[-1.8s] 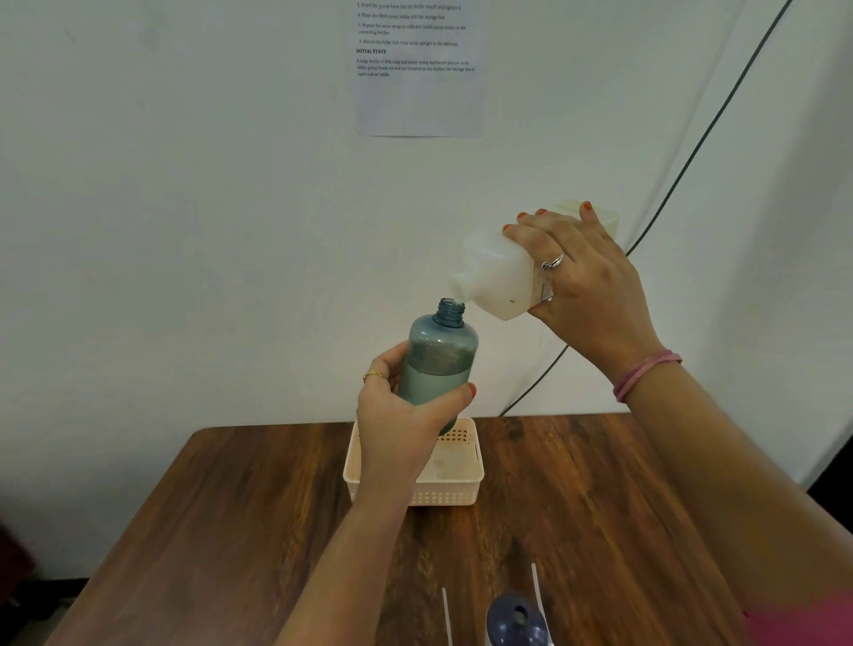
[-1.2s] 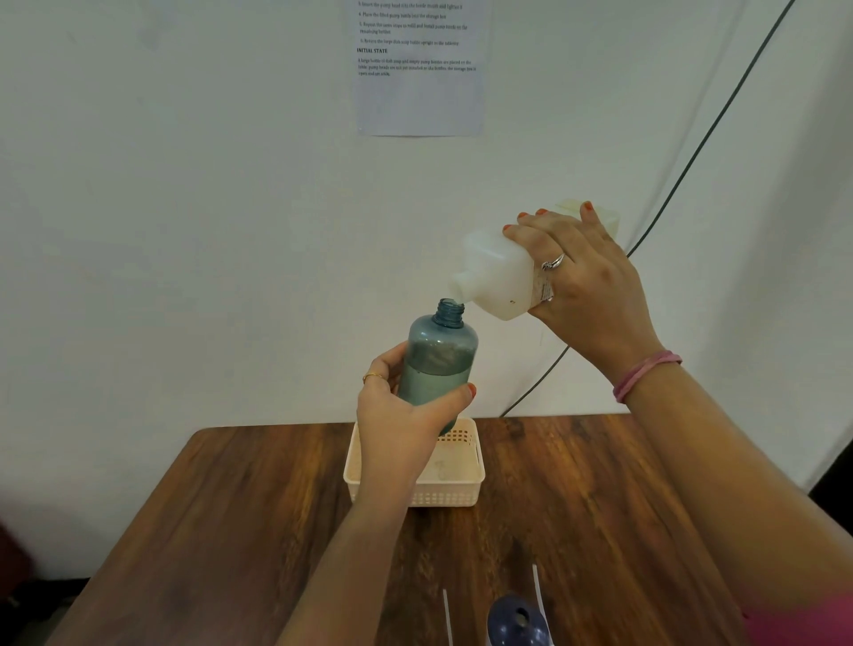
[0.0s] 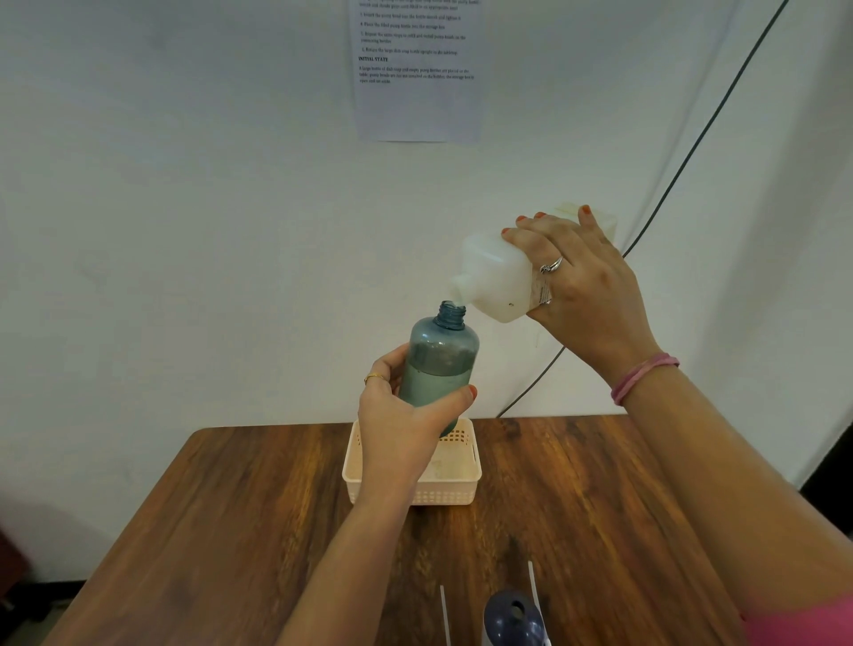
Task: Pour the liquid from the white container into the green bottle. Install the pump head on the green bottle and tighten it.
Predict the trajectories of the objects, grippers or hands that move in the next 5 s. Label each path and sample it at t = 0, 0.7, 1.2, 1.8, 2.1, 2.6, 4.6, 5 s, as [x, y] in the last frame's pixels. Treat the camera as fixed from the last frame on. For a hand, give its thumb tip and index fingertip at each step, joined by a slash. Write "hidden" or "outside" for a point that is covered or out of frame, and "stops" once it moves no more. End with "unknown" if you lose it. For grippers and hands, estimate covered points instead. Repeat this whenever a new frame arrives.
white plastic container: [526, 265] [528, 267] [531, 278] [530, 310] [541, 384] [576, 476] [613, 638] [613, 638]
green translucent bottle: [439, 369] [438, 370] [442, 372] [432, 383] [407, 431] [387, 528] [394, 633] [394, 633]
left hand: [477, 390]/[421, 340] [477, 392]/[421, 343] [480, 393]/[422, 345] [466, 406]/[405, 362] [440, 454]/[387, 410] [420, 560]/[368, 510] outside outside
right hand: [521, 280]/[518, 229] [519, 283]/[518, 230] [515, 297]/[522, 243] [513, 341]/[539, 281] [515, 392]/[551, 353] [549, 483]/[594, 446] outside outside

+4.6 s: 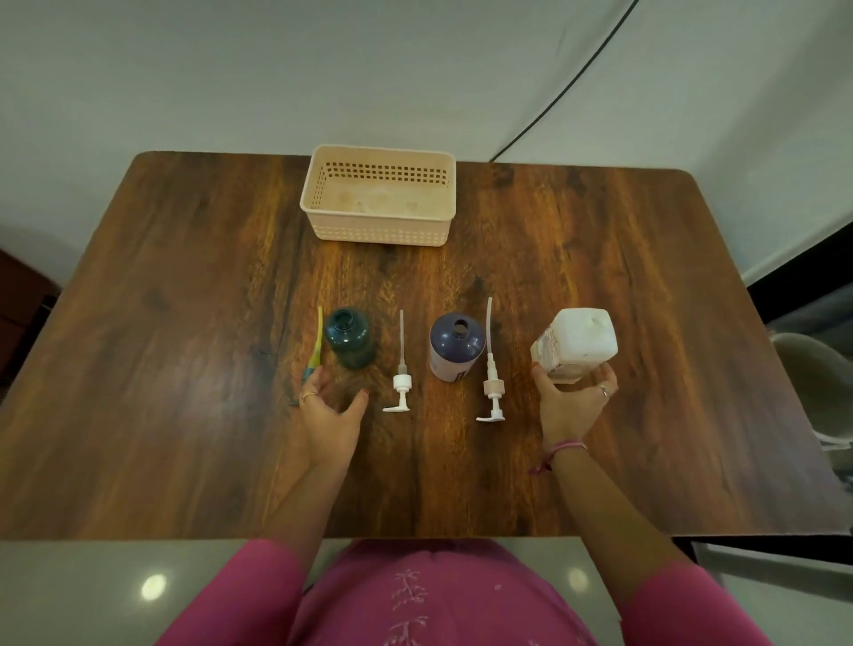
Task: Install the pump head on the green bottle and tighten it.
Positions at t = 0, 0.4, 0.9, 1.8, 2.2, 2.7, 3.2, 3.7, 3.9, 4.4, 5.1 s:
green translucent bottle: [349, 337] [349, 337] [349, 337] [347, 335] [347, 327] [324, 257] [307, 202] [303, 181] [301, 180] stops
green pump head with yellow tube: [313, 362] [313, 362] [299, 364] [400, 246] [413, 209] [378, 72] [305, 29] [298, 69] [299, 74] [314, 66] [316, 72]
left hand: [361, 390]/[321, 370] [316, 400]/[289, 389] [304, 397]/[296, 398] [360, 366]/[331, 313] [364, 353]/[343, 309] [355, 291]/[319, 236] [345, 239]/[304, 175] [346, 212]/[302, 140] [351, 214]/[298, 134] [354, 205]/[297, 128] [354, 209]/[300, 135]
right hand: [524, 459]/[547, 453] [474, 400]/[504, 376] [337, 387]/[323, 362] [386, 251]/[401, 230] [387, 201]/[407, 186] [328, 51]/[357, 32] [233, 13]/outside [245, 81]/[266, 44] [253, 57]/[276, 34] [272, 96]/[296, 40] [285, 100]/[282, 40]

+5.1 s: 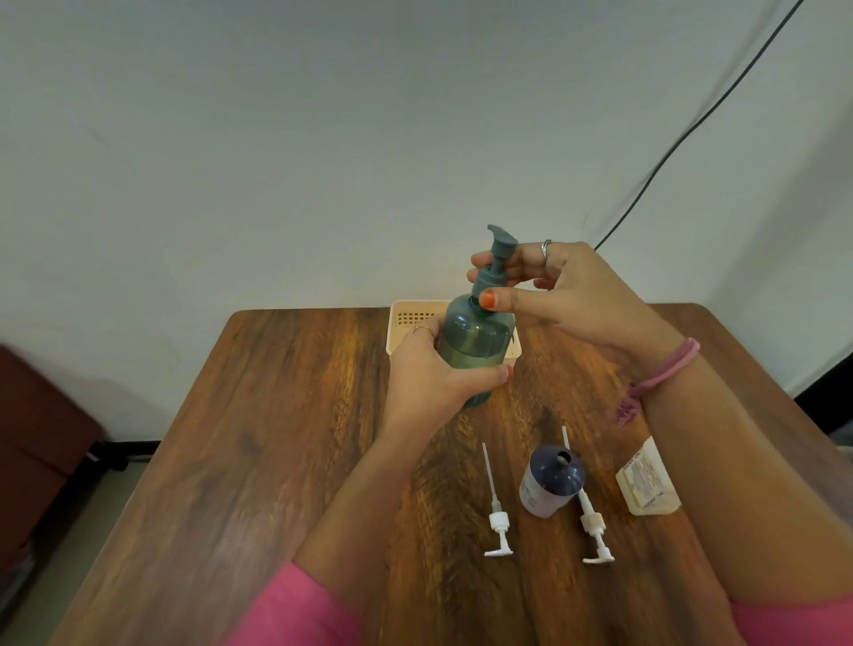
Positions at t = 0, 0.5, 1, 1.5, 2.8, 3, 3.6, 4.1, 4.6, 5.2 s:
green pump head with yellow tube: [490, 277] [495, 268] [492, 264] [491, 263] [489, 270] [487, 270] [480, 277] [479, 276] [480, 281] [474, 288]
left hand: [515, 367]/[470, 315] [519, 363]/[477, 314] [516, 357]/[472, 304] [514, 356]/[469, 305] [511, 364]/[462, 311] [508, 361]/[460, 313] [507, 366]/[462, 321] [505, 365]/[458, 318] [508, 365]/[457, 319] [503, 369]/[452, 323]
right hand: [485, 299]/[474, 261] [480, 297]/[483, 250] [488, 289]/[488, 249] [471, 287]/[498, 254] [472, 289]/[496, 272] [470, 286]/[486, 262] [454, 309]/[470, 273] [456, 298]/[461, 271] [453, 302]/[478, 269] [461, 310]/[459, 273]

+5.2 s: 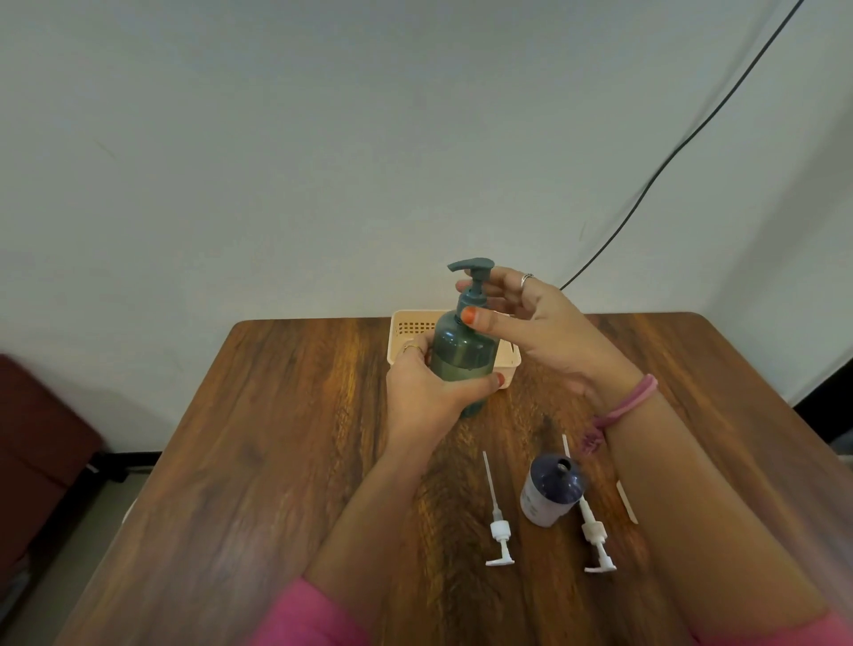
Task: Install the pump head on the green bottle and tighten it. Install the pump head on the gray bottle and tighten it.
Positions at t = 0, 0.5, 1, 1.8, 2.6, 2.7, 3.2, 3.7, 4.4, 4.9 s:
green translucent bottle: [462, 357] [463, 360] [463, 365] [459, 367] [436, 320] [436, 321] [419, 334] stops
green pump head with yellow tube: [473, 297] [470, 300] [475, 304] [469, 310] [443, 283] [442, 286] [422, 311] stops
left hand: [502, 377]/[452, 332] [502, 379]/[454, 335] [497, 386]/[454, 337] [486, 399]/[452, 346] [420, 378]/[396, 351] [408, 388]/[391, 366] [387, 423]/[382, 407] [389, 424]/[388, 412] [443, 475]/[441, 457] [471, 496]/[468, 478]
right hand: [461, 318]/[459, 283] [470, 320]/[462, 289] [471, 322]/[453, 291] [451, 336]/[460, 293] [421, 327]/[445, 294] [420, 327]/[445, 298] [403, 339]/[431, 319] [401, 348]/[430, 329] [487, 458]/[477, 444] [511, 539]/[489, 529]

